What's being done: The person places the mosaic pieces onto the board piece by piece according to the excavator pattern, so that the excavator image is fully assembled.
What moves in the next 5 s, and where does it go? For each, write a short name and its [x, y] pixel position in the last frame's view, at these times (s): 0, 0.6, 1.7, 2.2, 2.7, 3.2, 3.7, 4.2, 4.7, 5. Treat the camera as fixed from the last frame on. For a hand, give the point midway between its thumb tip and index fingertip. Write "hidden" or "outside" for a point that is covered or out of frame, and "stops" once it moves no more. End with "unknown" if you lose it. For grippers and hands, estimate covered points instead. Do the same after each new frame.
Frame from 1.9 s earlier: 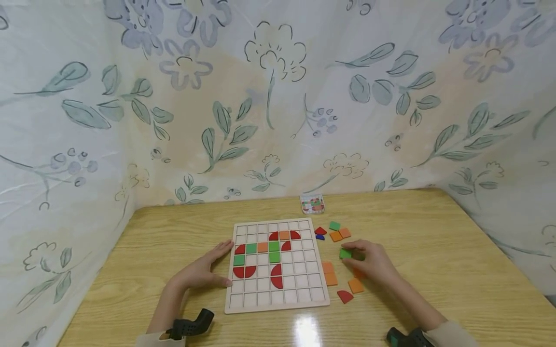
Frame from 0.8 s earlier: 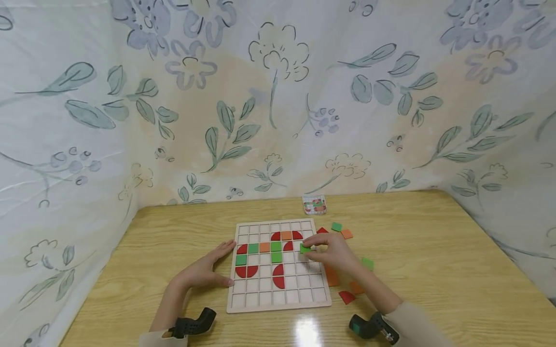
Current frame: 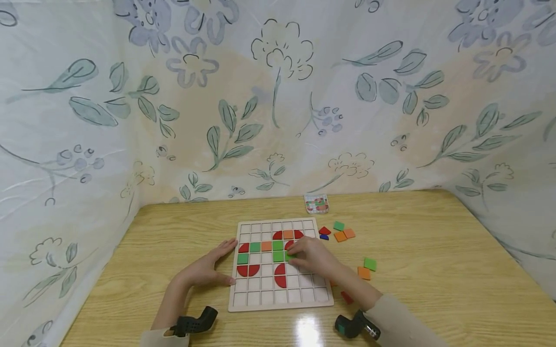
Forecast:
light green square tile: [370, 264] [370, 264] hidden [370, 264] [369, 264] [369, 262] [365, 259] [333, 254] [308, 256] [305, 256]
right hand: [289, 259] [288, 262] [352, 254] [374, 260] [374, 264] [372, 265] [368, 260] [337, 257] [310, 260] [307, 261]

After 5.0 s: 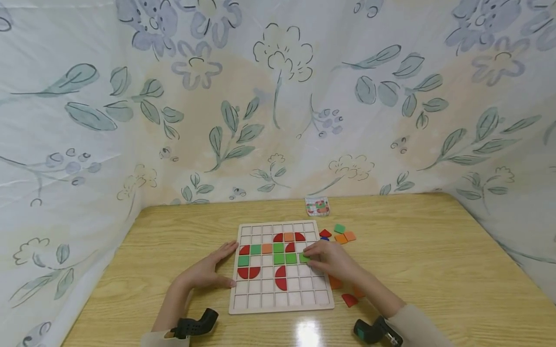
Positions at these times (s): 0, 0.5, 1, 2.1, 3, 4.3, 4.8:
teal green square tile: [340, 228] [340, 228] [340, 228] [341, 226] [339, 227] [339, 227] [316, 241]
right hand: [306, 262] [304, 261] [304, 261] [338, 225] [339, 226] [339, 229] [316, 243]

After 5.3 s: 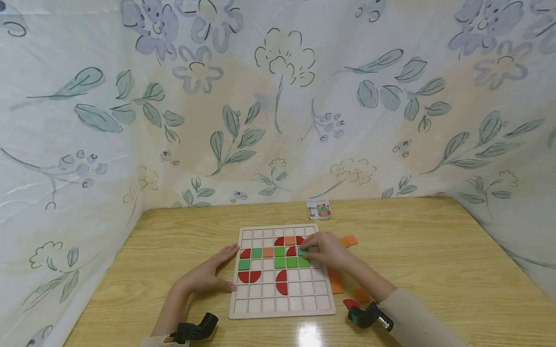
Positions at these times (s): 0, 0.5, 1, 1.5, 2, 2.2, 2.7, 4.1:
right hand: [303, 253] [303, 254] [302, 255] [322, 244] [325, 246] [324, 246] [325, 244] [317, 249]

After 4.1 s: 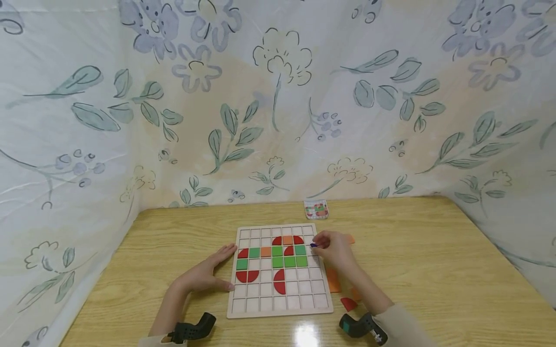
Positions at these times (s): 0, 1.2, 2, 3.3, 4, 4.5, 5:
right hand: [315, 247] [313, 250] [317, 241] [355, 232] [351, 239] [354, 242] [350, 238]

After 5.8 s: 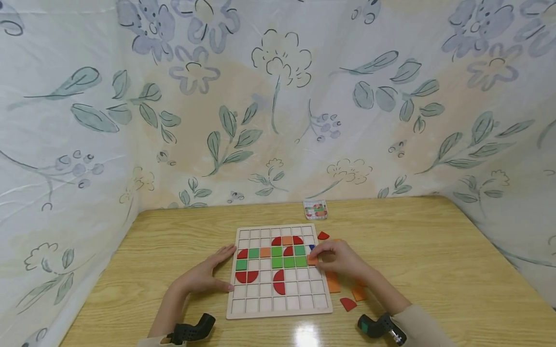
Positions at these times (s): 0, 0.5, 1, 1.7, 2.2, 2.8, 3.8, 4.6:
orange square tile: hidden hidden hidden hidden hidden [362, 280] [359, 276] [313, 269]
right hand: [314, 263] [315, 265] [312, 268] [321, 263] [335, 269] [360, 282] [359, 278] [314, 271]

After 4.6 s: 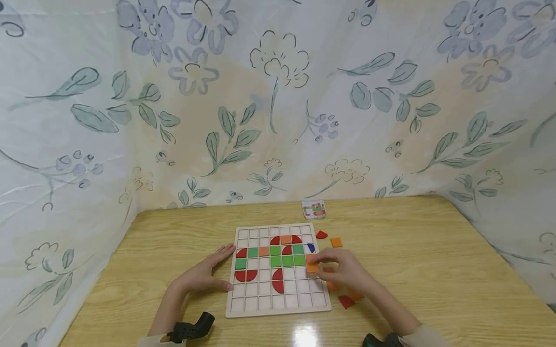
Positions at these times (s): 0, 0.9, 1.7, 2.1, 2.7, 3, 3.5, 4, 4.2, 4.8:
orange square tile: [313, 268] [289, 273] stops
right hand: [314, 270] [290, 279] [295, 274] [323, 269] [354, 281] [356, 286] [356, 292] [357, 295] [358, 294] [350, 288]

